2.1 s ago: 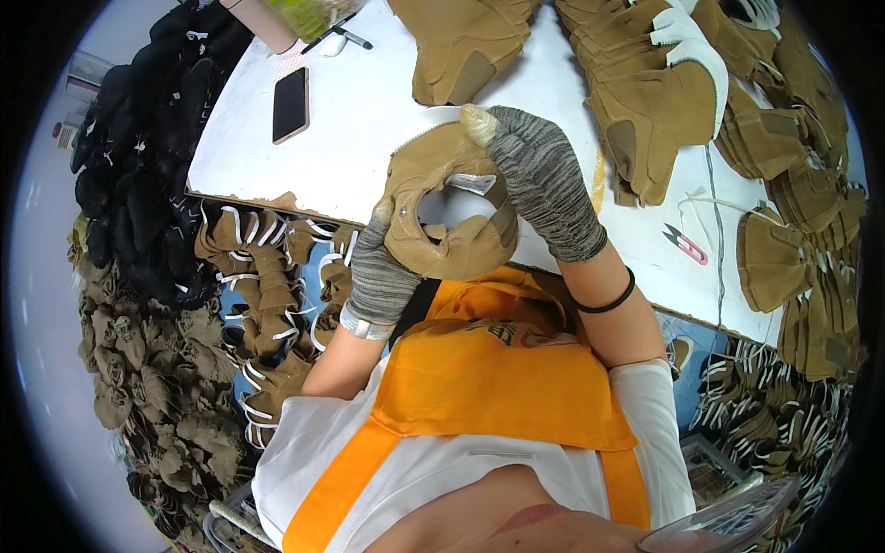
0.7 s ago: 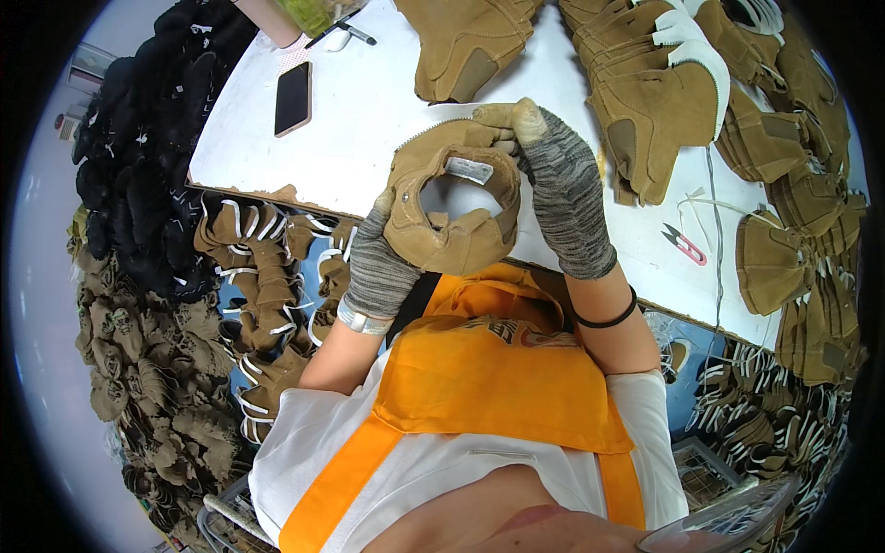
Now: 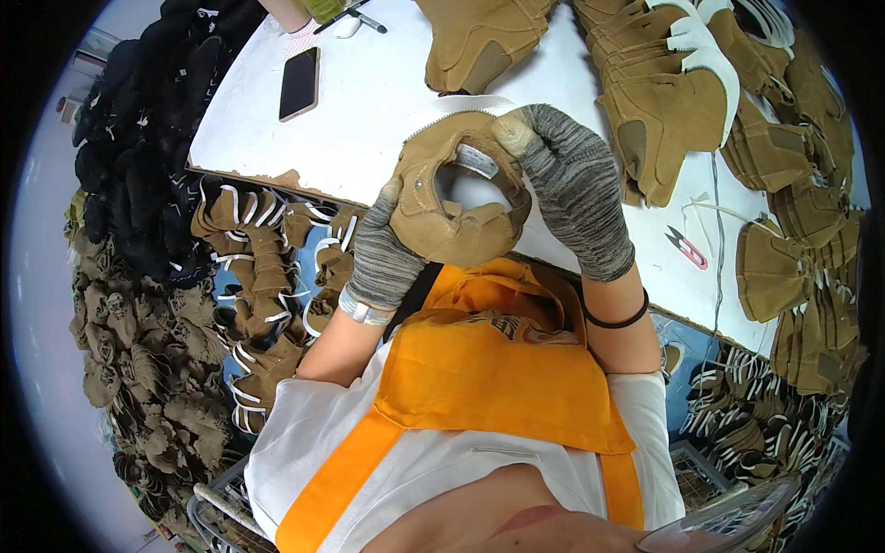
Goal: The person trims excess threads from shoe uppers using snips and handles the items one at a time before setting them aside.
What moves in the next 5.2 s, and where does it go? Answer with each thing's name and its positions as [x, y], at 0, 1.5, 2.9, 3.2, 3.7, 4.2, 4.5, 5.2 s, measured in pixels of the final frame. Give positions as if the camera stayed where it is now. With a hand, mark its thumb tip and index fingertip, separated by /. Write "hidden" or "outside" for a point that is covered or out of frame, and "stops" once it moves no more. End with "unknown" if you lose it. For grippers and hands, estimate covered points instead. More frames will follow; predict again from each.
tan shoe upper with white toe trim: [459, 188] [448, 182] [469, 187] [469, 187] [469, 188] [438, 183] [342, 123] [355, 130]
pink thread snips: [687, 249] [687, 245] [549, 131] [540, 132] [544, 138] [591, 108] [574, 151] [583, 133]
left hand: [416, 197]/[434, 165] [418, 187]/[419, 156] [403, 180]/[441, 163] [402, 181]/[443, 165] [396, 181]/[437, 166] [371, 191]/[404, 164] [368, 215]/[328, 167] [412, 234]/[374, 187]
right hand: [504, 159]/[498, 122] [699, 227]/[702, 210] [566, 147]/[557, 116] [566, 145]/[548, 116] [560, 152]/[548, 126] [594, 112]/[566, 108] [564, 162]/[542, 146] [545, 157]/[532, 124]

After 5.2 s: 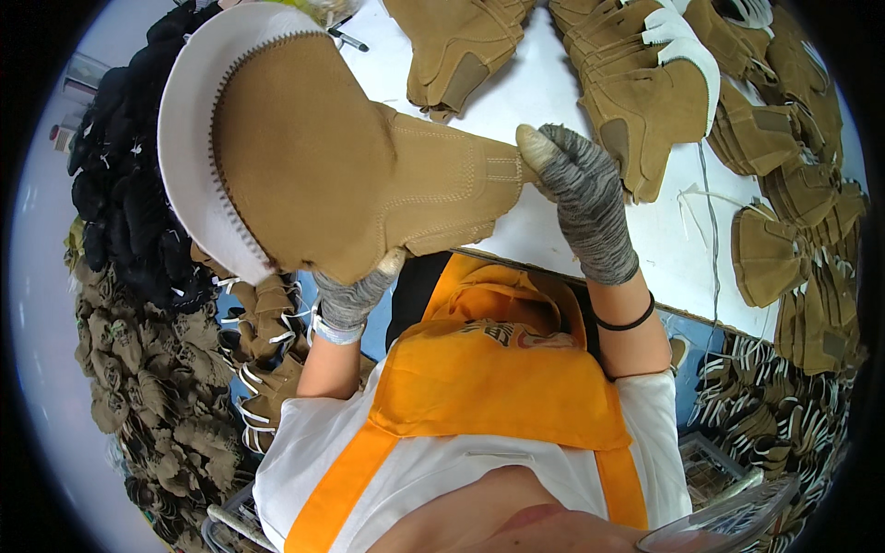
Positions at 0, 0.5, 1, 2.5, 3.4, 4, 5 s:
tan shoe upper with white toe trim: [339, 155] [275, 197] [280, 209] [350, 155] [339, 149] stops
pink thread snips: [563, 137] [568, 126] [501, 156] [563, 109] [605, 97] [576, 127] [568, 168]
tan shoe upper with white toe trim: [456, 46] [456, 46] [456, 46] [456, 46] [454, 51] [500, 50] [520, 66]
left hand: [403, 250]/[362, 207] [355, 250]/[311, 217] [378, 261]/[334, 217] [287, 175]/[308, 153] [410, 226]/[398, 178] [461, 84]/[460, 82] [445, 65]/[454, 59]
right hand: [525, 165]/[510, 134] [547, 132]/[521, 132] [473, 167]/[461, 139] [516, 106]/[524, 107] [573, 73]/[566, 56] [563, 133]/[562, 106] [535, 166]/[548, 141]

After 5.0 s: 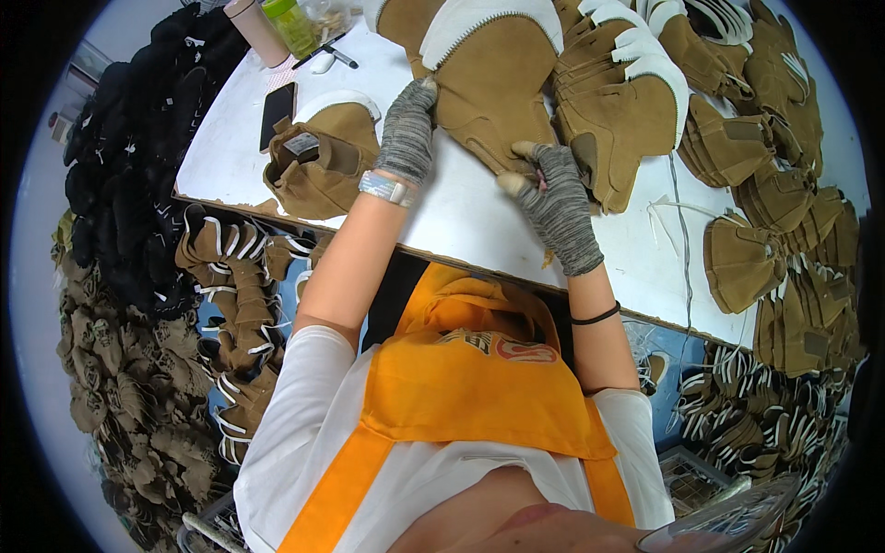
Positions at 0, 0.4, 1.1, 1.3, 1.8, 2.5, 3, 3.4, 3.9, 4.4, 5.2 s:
pink thread snips: [539, 180] [554, 197] [597, 232] [592, 246] [554, 232] [553, 225] [586, 220] [538, 215] [581, 208] [530, 212] [543, 217]
tan shoe upper with white toe trim: [495, 83] [516, 94] [537, 117] [516, 136] [545, 158] [533, 154] [527, 147] [537, 145] [515, 136] [531, 139] [512, 137]
tan shoe upper with white toe trim: hidden [435, 40] [470, 70] stops
left hand: [429, 82]/[438, 77] [400, 41]/[423, 30] [447, 112]/[429, 91] [492, 169]/[499, 165] [521, 200]/[516, 195] [500, 188]/[512, 169] [502, 169]/[509, 177] [505, 183]/[513, 165] [490, 151]/[502, 158] [509, 172]/[509, 159] [490, 155]/[498, 157]
right hand: [508, 178]/[521, 155] [519, 186]/[536, 178] [562, 209]/[578, 193] [559, 231]/[572, 212] [561, 218]/[560, 197] [555, 215]/[548, 188] [553, 209]/[561, 186] [549, 207]/[543, 178] [540, 199]/[551, 175] [537, 207]/[534, 177] [532, 208]/[535, 189]

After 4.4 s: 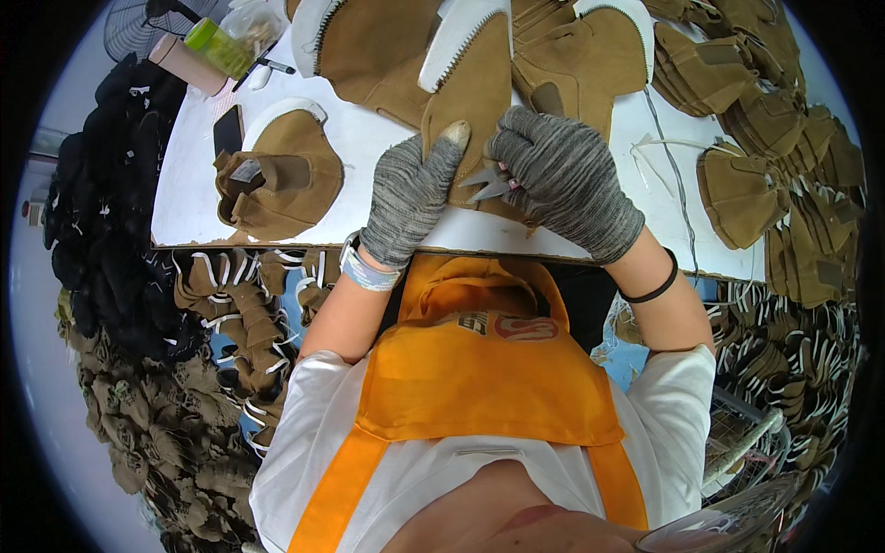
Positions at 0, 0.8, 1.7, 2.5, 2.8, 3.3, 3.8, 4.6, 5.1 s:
pink thread snips: [496, 184] [511, 187] [530, 174] [523, 168] [536, 178] [502, 185] [577, 189] [472, 232] [573, 217]
tan shoe upper with white toe trim: [473, 108] [446, 111] [417, 140] [415, 173] [406, 181] [423, 206] [416, 181] [398, 144] [379, 133]
left hand: [463, 146]/[464, 131] [434, 135]/[450, 131] [373, 185]/[389, 163] [410, 253]/[399, 211] [408, 262]/[390, 207] [408, 262]/[387, 198] [408, 245]/[390, 197] [403, 213]/[395, 187] [361, 187]/[365, 151]
right hand: [503, 177]/[492, 145] [497, 180]/[495, 159] [509, 168]/[518, 155] [492, 188]/[505, 174] [501, 186]/[514, 189] [482, 199]/[497, 196] [550, 183]/[562, 178] [492, 219]/[465, 200] [538, 209]/[538, 175]

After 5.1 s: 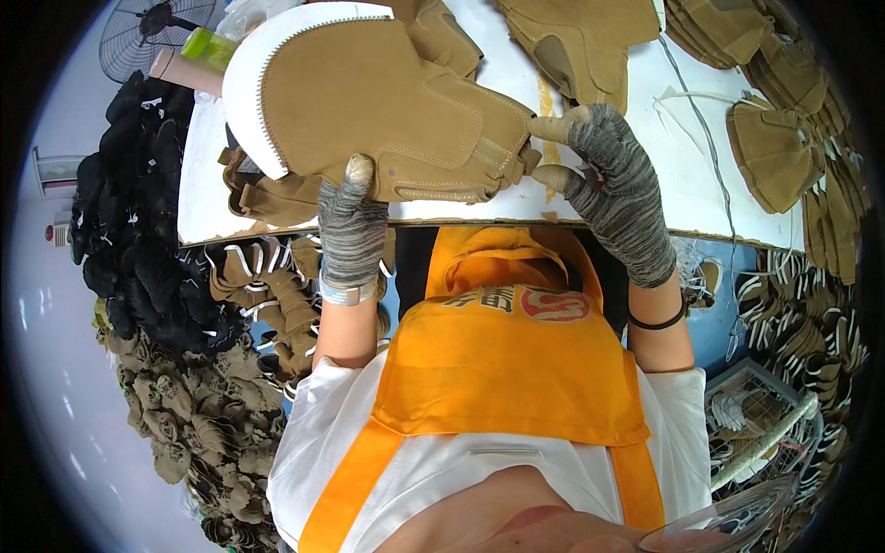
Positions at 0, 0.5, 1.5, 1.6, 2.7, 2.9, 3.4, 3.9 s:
pink thread snips: [588, 174] [566, 163] [576, 151] [574, 159] [588, 247] [607, 239] [588, 220] [616, 156]
tan shoe upper with white toe trim: [373, 108] [337, 112] [409, 127] [406, 130] [455, 137] [469, 130] [465, 121] [473, 124]
left hand: [359, 163]/[365, 128] [370, 183]/[338, 144] [403, 178]/[296, 143] [414, 192]/[294, 154] [531, 229]/[517, 197] [531, 224]/[500, 175] [534, 220]/[499, 168] [515, 205]/[475, 154]
right hand: [550, 169]/[543, 132] [551, 153]/[553, 129] [520, 152]/[531, 155] [515, 159]/[528, 161] [569, 222]/[558, 195] [570, 210]/[557, 192] [580, 198]/[551, 169] [570, 151]/[563, 100]

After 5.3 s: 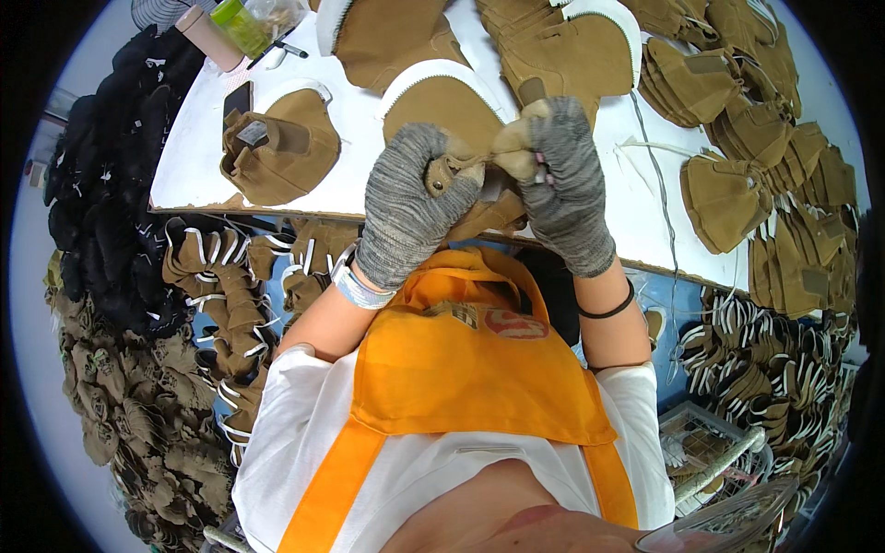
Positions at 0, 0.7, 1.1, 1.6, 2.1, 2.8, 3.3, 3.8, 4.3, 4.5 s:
pink thread snips: [542, 167] [569, 241] [533, 291] [596, 241] [517, 283] [515, 229] [509, 223] [512, 217] [622, 191] [607, 186]
left hand: [476, 180]/[452, 148] [476, 171]/[457, 137] [482, 269]/[484, 241] [481, 257]/[486, 247] [471, 235]/[474, 260] [490, 242]/[493, 231] [493, 247]/[499, 233] [492, 247]/[495, 233] [476, 229]/[487, 235] [471, 229]/[484, 236]
right hand: [515, 156]/[518, 117] [539, 219]/[547, 189] [501, 256]/[507, 242] [551, 222]/[561, 207] [501, 261]/[501, 235] [526, 249]/[526, 203] [524, 245]/[516, 209] [526, 237]/[520, 201] [609, 202]/[603, 177] [585, 187]/[575, 178]

